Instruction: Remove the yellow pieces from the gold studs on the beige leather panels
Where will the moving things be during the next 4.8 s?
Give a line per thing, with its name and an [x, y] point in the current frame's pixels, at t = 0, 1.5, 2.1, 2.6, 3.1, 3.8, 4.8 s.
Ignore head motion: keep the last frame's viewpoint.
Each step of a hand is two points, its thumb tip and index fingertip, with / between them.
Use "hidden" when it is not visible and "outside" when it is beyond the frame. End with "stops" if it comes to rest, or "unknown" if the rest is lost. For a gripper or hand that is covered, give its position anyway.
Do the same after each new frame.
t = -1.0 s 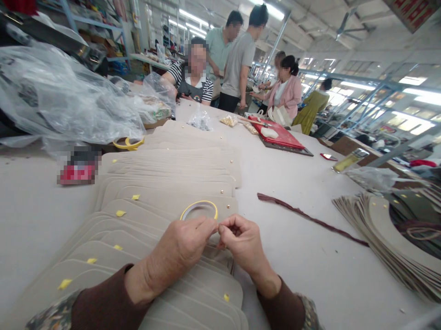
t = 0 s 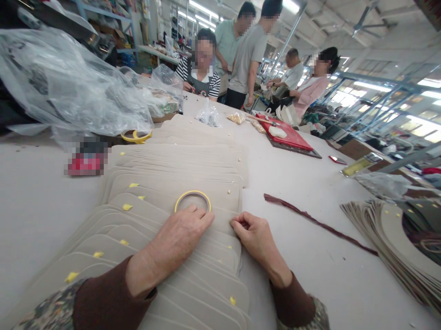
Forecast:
yellow tape roll: [193, 207] [203, 214] [200, 212] [194, 203] [193, 205] [199, 210] [190, 198]
left hand: [202, 225]/[205, 229] [215, 232]/[224, 222] [211, 226]/[212, 232] [205, 223]/[206, 226] [203, 222]/[206, 225] [212, 226]/[224, 210] [205, 215]/[205, 220]
right hand: [234, 223]/[233, 229] [228, 229]/[218, 230] [230, 217]/[231, 221] [229, 220]/[226, 225] [230, 221]/[227, 224] [231, 219]/[226, 218] [233, 206]/[233, 209]

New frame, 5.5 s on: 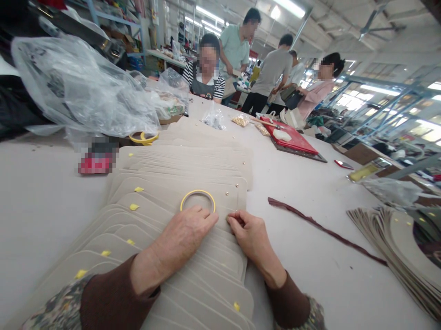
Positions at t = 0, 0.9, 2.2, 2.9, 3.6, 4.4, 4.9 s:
left hand: [208, 226]/[209, 229] [211, 222]/[217, 223] [208, 217]/[208, 221] [202, 225]/[205, 230] [202, 224]/[204, 229] [213, 222]/[224, 213] [214, 226]/[217, 229]
right hand: [231, 219]/[228, 217] [227, 233]/[229, 246] [231, 215]/[229, 218] [226, 232]/[221, 238] [225, 231]/[222, 236] [230, 223]/[226, 216] [229, 226]/[222, 230]

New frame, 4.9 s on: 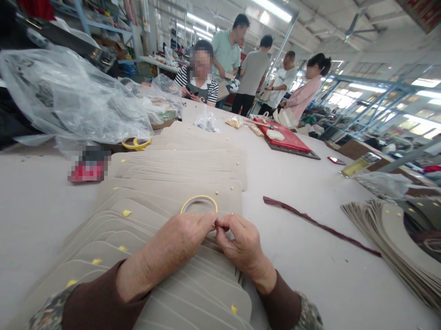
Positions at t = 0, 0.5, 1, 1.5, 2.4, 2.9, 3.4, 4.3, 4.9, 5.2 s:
yellow tape roll: [199, 211] [194, 211] [191, 207] [190, 208] [195, 213] [195, 215] [188, 205] [188, 207] [195, 207] [197, 213]
left hand: [208, 227]/[212, 231] [207, 225]/[210, 232] [201, 226]/[204, 229] [199, 226]/[203, 228] [209, 228]/[219, 211] [207, 225]/[209, 231] [200, 223]/[202, 226] [201, 223]/[203, 224] [205, 223]/[210, 223] [209, 226]/[219, 212]
right hand: [223, 227]/[216, 230] [226, 217]/[227, 222] [223, 225]/[220, 229] [225, 228]/[223, 231] [224, 223]/[220, 220] [221, 226]/[216, 230] [219, 224]/[217, 228] [218, 221]/[216, 226] [218, 223]/[221, 238] [220, 224]/[213, 222]

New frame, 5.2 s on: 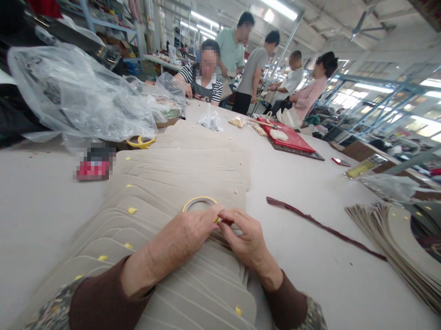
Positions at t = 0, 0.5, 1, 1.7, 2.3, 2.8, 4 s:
yellow tape roll: [201, 212] [197, 210] [203, 217] [193, 207] [193, 207] [198, 210] [193, 203]
left hand: [213, 225]/[223, 211] [210, 222]/[211, 229] [214, 227]/[215, 234] [205, 223]/[208, 227] [205, 224]/[209, 226] [212, 220]/[223, 202] [205, 217]/[207, 220]
right hand: [225, 224]/[218, 221] [222, 221]/[219, 226] [227, 210]/[228, 214] [225, 208]/[223, 209] [225, 210]/[221, 214] [227, 215]/[223, 213] [241, 220]/[241, 225]

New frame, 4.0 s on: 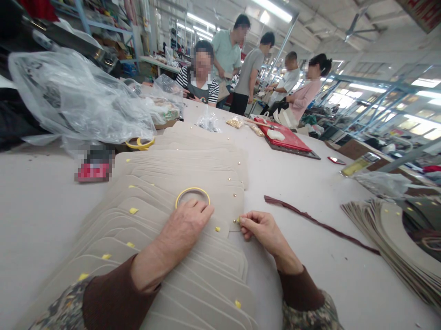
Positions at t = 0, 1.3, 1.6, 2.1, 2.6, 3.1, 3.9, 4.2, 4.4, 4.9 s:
left hand: [204, 217]/[206, 220] [210, 220]/[214, 221] [210, 219]/[214, 222] [201, 216]/[205, 217] [201, 216]/[205, 219] [208, 216]/[214, 215] [211, 215]/[212, 220] [211, 213]/[215, 207] [213, 216]/[217, 210] [211, 216]/[212, 223]
right hand: [239, 219]/[240, 223] [243, 218]/[242, 215] [235, 223]/[235, 229] [231, 221]/[229, 219] [231, 222]/[229, 227] [231, 225]/[226, 232] [228, 218]/[221, 222] [234, 210]/[229, 204] [227, 218]/[220, 211] [226, 219]/[221, 222]

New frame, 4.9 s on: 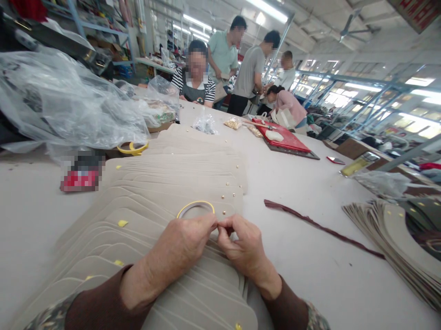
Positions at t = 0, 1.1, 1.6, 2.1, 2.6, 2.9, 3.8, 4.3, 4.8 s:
yellow tape roll: [196, 216] [188, 211] [189, 211] [193, 204] [198, 208] [200, 214] [197, 212] stops
left hand: [209, 226]/[210, 233] [202, 226]/[204, 230] [201, 224]/[206, 228] [202, 221]/[206, 226] [207, 225]/[217, 220] [208, 230]/[219, 217] [212, 228]/[211, 234] [208, 225]/[211, 229] [209, 226]/[211, 230]
right hand: [225, 228]/[218, 233] [227, 212]/[227, 208] [225, 216]/[222, 220] [229, 210]/[229, 210] [230, 222]/[226, 219] [225, 229]/[219, 224] [225, 215]/[227, 218] [225, 217]/[228, 222] [225, 226]/[224, 233]

